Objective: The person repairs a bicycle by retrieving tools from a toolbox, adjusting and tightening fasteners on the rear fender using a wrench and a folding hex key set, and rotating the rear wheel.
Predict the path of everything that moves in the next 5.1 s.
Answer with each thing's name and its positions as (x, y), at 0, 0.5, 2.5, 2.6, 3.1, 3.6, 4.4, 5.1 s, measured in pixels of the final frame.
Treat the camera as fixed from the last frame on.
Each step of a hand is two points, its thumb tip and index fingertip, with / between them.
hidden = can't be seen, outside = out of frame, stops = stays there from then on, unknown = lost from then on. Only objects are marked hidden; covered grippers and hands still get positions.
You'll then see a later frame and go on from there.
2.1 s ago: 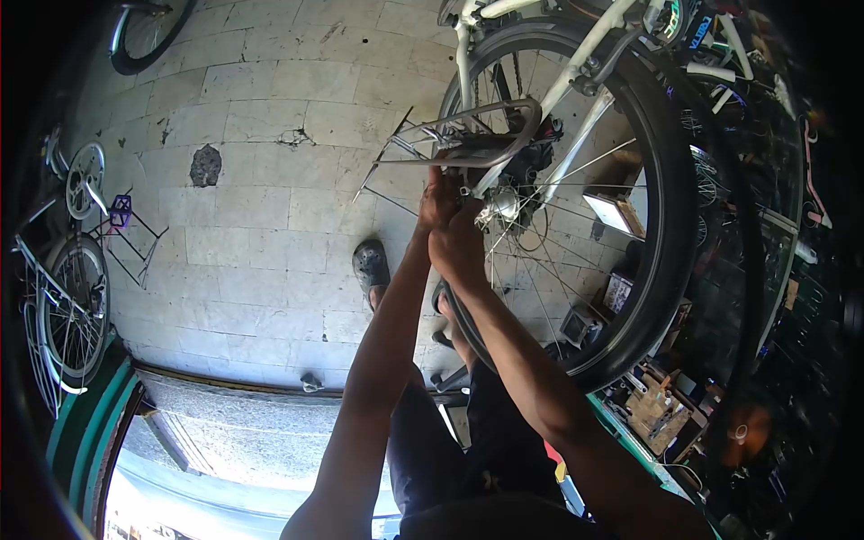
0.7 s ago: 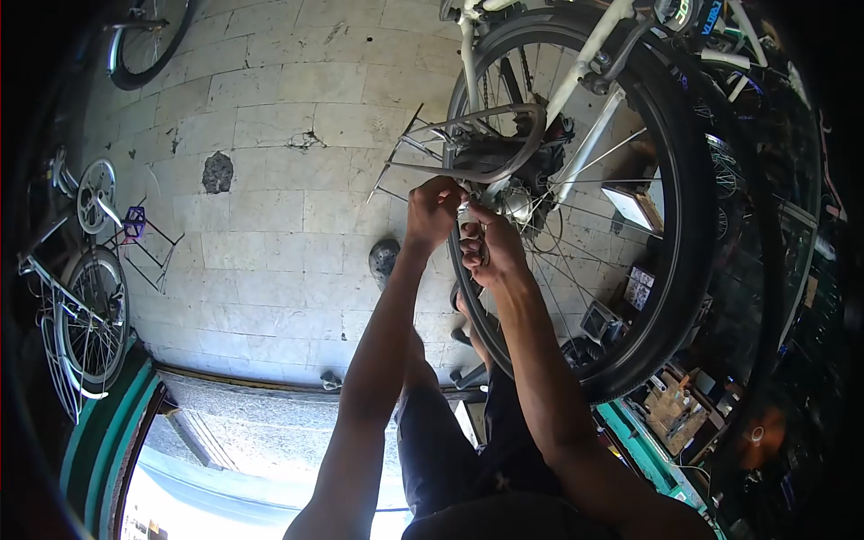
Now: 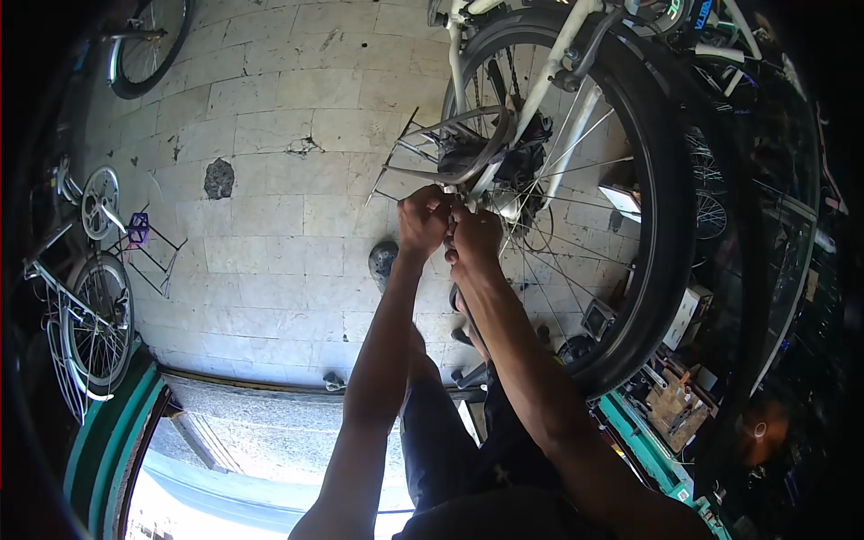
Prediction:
white bicycle with black fender: (551, 74) (546, 71) (562, 77) (553, 71) (549, 37) (526, 76) (531, 67) (531, 67)
flat metal wrench: (452, 216) hidden (529, 238) (526, 241) (530, 430) (529, 441) hidden hidden
left hand: (444, 203)/(449, 204) (438, 209)/(444, 207) (443, 214)/(446, 215) (443, 211)/(448, 203) (444, 201)/(447, 217) (419, 178)/(414, 184) (390, 339)/(376, 338) (450, 296)/(442, 283)
right hand: (453, 204)/(458, 217) (446, 200)/(458, 215) (575, 284)/(575, 259) (568, 284)/(566, 259) (541, 454)/(544, 438) (525, 446)/(526, 442) (492, 482)/(491, 479) (625, 455)/(632, 439)

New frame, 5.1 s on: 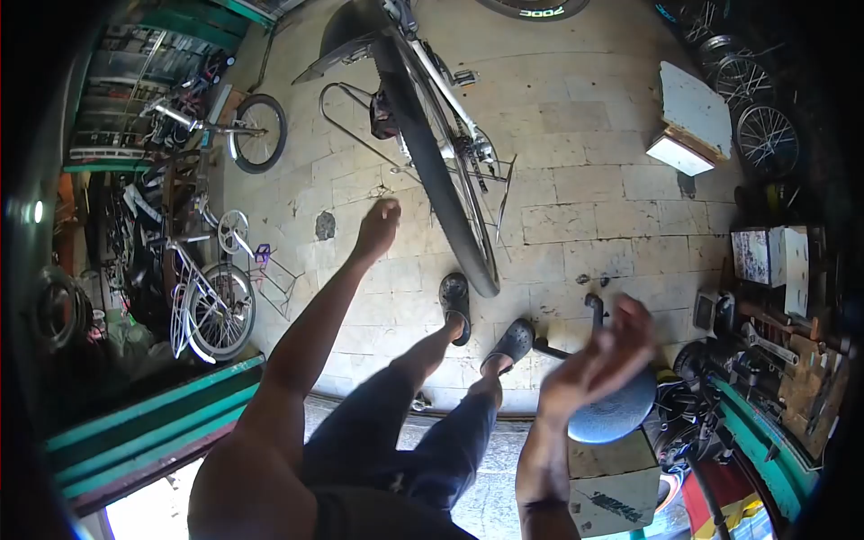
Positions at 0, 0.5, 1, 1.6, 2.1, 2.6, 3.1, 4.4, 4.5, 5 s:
white bicycle with black fender: (402, 61) (399, 44) (408, 35) (389, 39) (379, 43) (373, 48) (396, 51) (403, 56) stops
left hand: (398, 209)/(399, 206) (396, 118)/(389, 108) (402, 122)/(400, 119) (382, 124)/(376, 126) (376, 139)/(351, 139) (365, 149)/(350, 152) (373, 139)/(383, 133) (400, 163)/(404, 162) (407, 169)/(409, 174) (393, 132)/(394, 137)
right hand: (605, 336)/(623, 311) (495, 264)/(532, 227) (455, 222)/(478, 207) (502, 185)/(492, 146) (485, 169)/(487, 136) (479, 164)/(486, 143) (488, 174)/(494, 145) (480, 140)/(476, 133) (480, 143)/(477, 134) (533, 177)/(545, 170)

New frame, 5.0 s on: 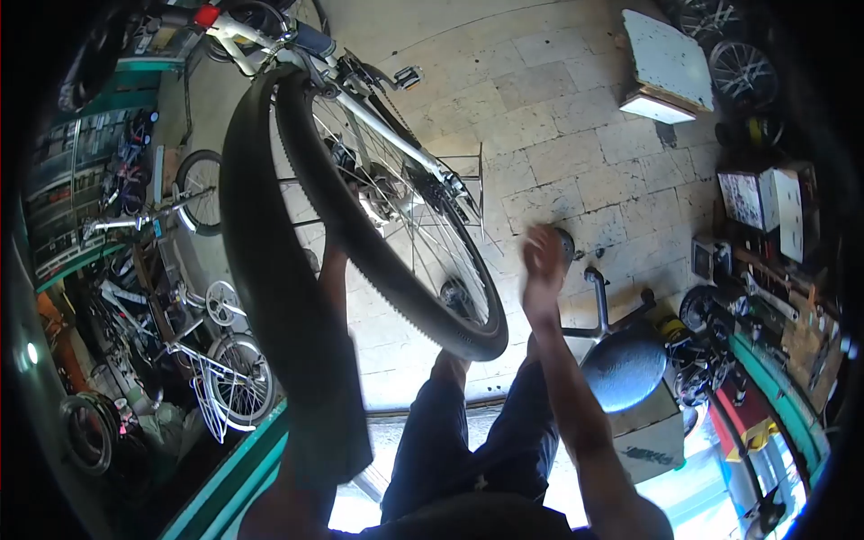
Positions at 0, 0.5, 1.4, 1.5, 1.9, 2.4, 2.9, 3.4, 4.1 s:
white bicycle with black fender: (331, 97) (330, 80) (325, 96) (320, 97) (317, 102) (320, 98) (312, 96) (281, 92) (229, 62)
left hand: (351, 192)/(352, 193) (358, 184)/(361, 172) (349, 188)/(355, 181) (345, 187)/(353, 185) (352, 197)/(341, 198) (345, 199)/(353, 207) (352, 201)/(356, 210) (360, 247)/(363, 239) (445, 307)/(431, 291)
right hand: (527, 247)/(538, 228) (573, 377)/(591, 334) (445, 333)/(483, 295) (421, 343)/(445, 303) (388, 353)/(401, 310) (415, 346)/(410, 292) (405, 342)/(407, 302) (421, 335)/(425, 316) (634, 92)/(633, 94)

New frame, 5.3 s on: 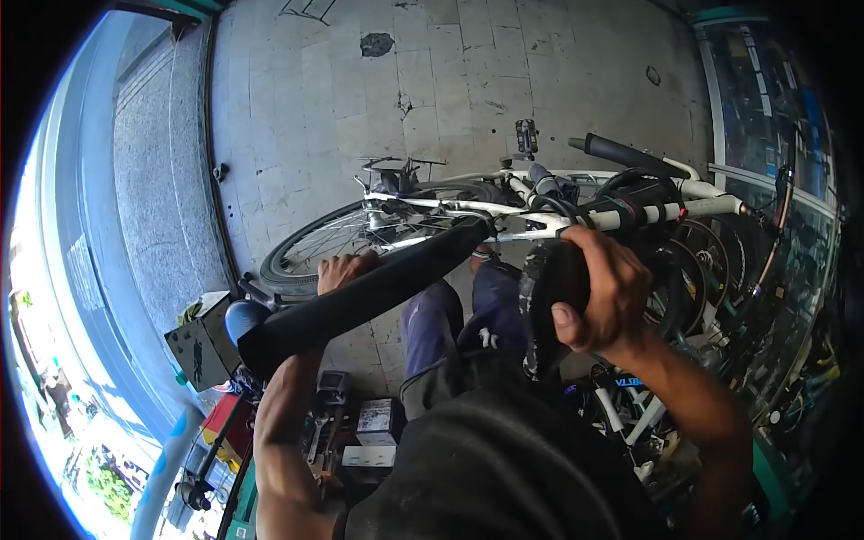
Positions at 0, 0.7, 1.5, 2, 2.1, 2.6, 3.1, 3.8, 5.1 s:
white bicycle with black fender: (506, 212) (485, 207) (504, 200) (503, 202) (503, 203) (500, 204) (496, 200) stops
left hand: (374, 277)/(366, 267) (435, 264)/(424, 226) (483, 238)/(475, 207) (483, 249)/(481, 210) (483, 251)/(481, 210) (492, 250)/(482, 207) (483, 251)/(470, 203) (463, 225)/(440, 241) (477, 241)/(478, 201)
right hand: (551, 307)/(573, 231) (484, 195)/(478, 187) (499, 221)/(497, 217) (500, 219)/(498, 217) (502, 218)/(498, 216) (502, 219)/(500, 219) (504, 218)/(499, 218) (492, 223)/(498, 221) (490, 212)/(504, 217)

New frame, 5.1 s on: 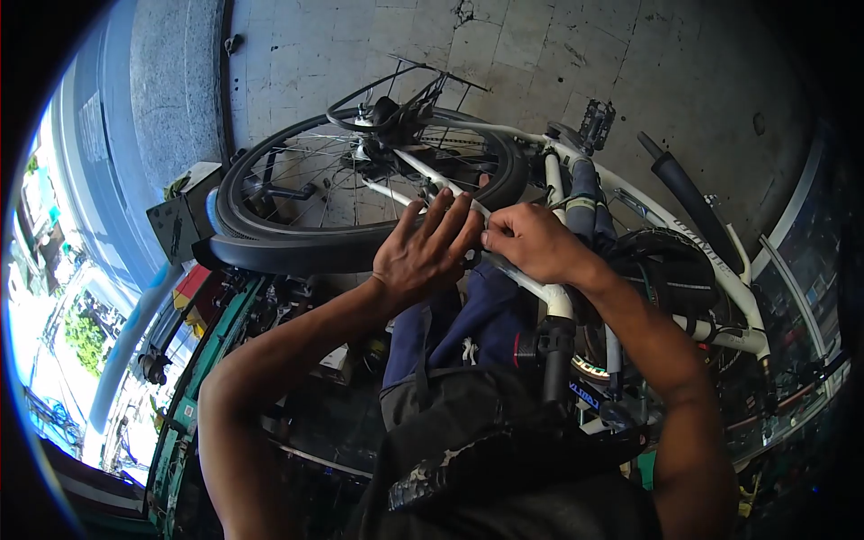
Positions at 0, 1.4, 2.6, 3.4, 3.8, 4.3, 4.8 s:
left hand: (455, 256)/(476, 211) (477, 263)/(484, 223) (467, 248)/(476, 214) (475, 245)/(480, 218) (474, 253)/(478, 223) (475, 262)/(486, 224) (453, 266)/(456, 198)

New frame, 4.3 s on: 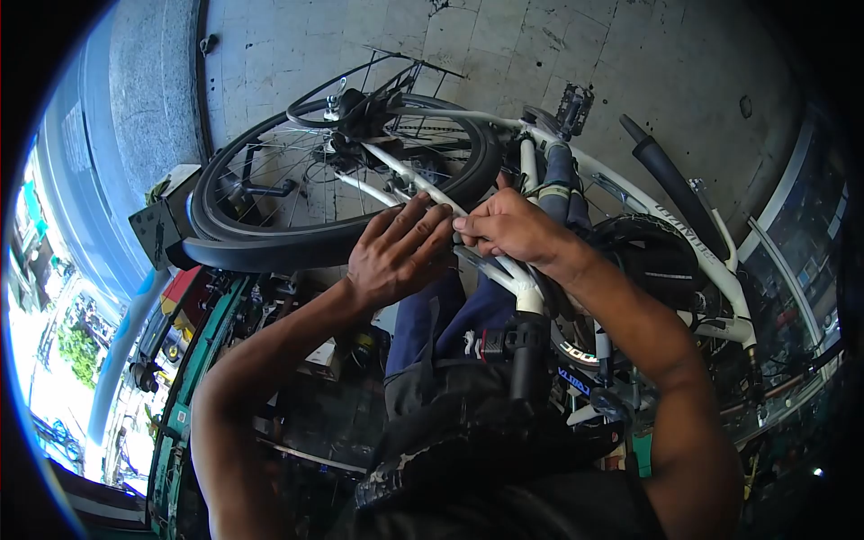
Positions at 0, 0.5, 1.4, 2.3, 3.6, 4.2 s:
white bicycle with black fender: (475, 216) (473, 212) (453, 207) (460, 208) (465, 217) (462, 209)
left hand: (443, 256)/(451, 218) (420, 262)/(418, 193) (379, 226)/(373, 225) (430, 255)/(438, 194) (439, 251)/(442, 209) (433, 258)/(441, 206)
right hand: (453, 221)/(468, 244) (451, 238)/(462, 237) (445, 240)/(457, 239) (451, 232)/(462, 242) (450, 225)/(463, 245) (456, 234)/(455, 220)

